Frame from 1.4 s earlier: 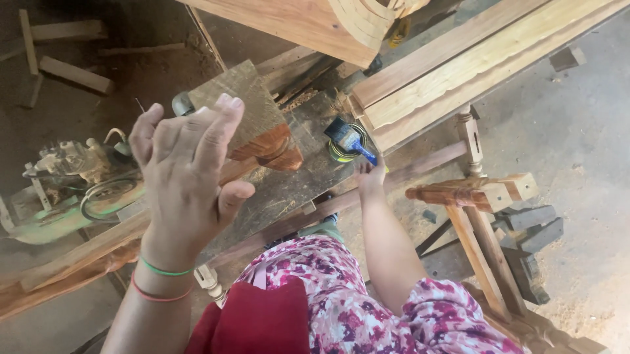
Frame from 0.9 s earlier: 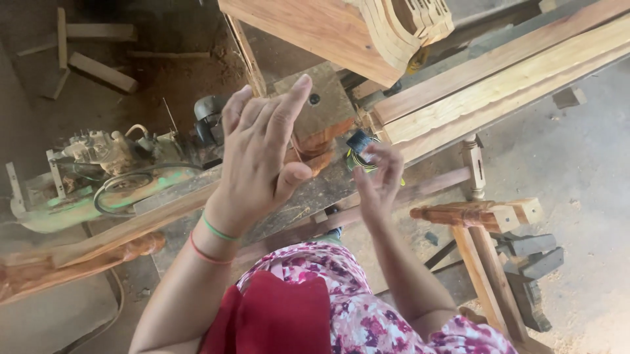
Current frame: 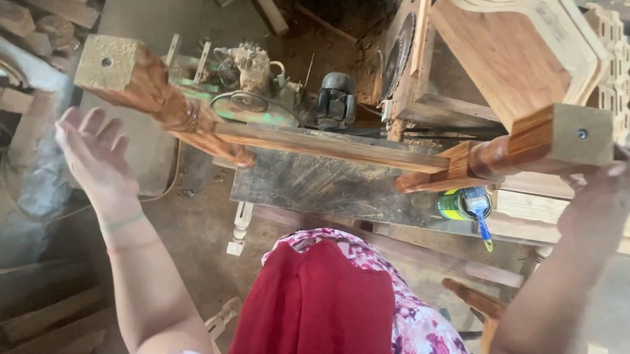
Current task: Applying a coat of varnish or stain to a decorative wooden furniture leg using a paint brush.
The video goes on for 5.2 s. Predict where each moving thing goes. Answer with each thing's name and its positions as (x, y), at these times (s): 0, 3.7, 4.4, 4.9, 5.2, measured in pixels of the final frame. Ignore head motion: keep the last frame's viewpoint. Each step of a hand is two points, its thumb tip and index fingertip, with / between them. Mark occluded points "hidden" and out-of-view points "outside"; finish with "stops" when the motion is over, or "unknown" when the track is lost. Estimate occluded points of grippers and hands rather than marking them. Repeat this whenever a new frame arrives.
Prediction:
blue-handled paint brush: (479, 213) (478, 202) (456, 209) (408, 229) (329, 208)
left hand: (55, 122)/(67, 109) (169, 266)/(179, 270) (204, 240)/(206, 238) (37, 160)/(39, 141) (26, 64)/(32, 36)
right hand: (611, 165)/(610, 145) (487, 204)/(493, 203) (480, 218)/(475, 219) (419, 241)/(416, 240) (350, 212)/(349, 214)

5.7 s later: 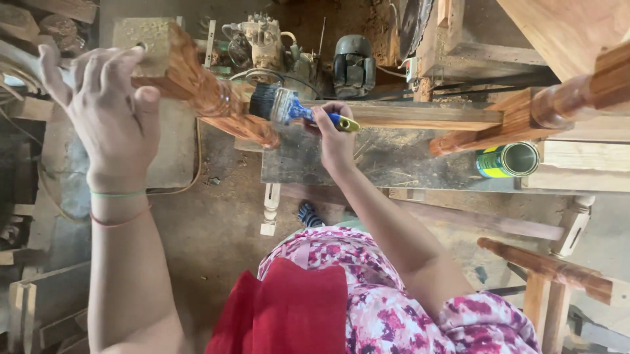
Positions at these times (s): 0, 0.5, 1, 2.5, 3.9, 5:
blue-handled paint brush: (298, 110) (295, 94) (290, 89) (282, 87) (286, 151) (303, 146)
left hand: (141, 95)/(136, 70) (169, 96)/(148, 64) (167, 98)/(151, 64) (166, 95)/(152, 66) (170, 105)/(161, 76) (177, 110)/(165, 85)
right hand: (318, 109)/(324, 108) (312, 83)/(319, 86) (301, 79)/(308, 82) (298, 76)/(308, 80) (315, 159)/(308, 161) (319, 146)/(315, 149)

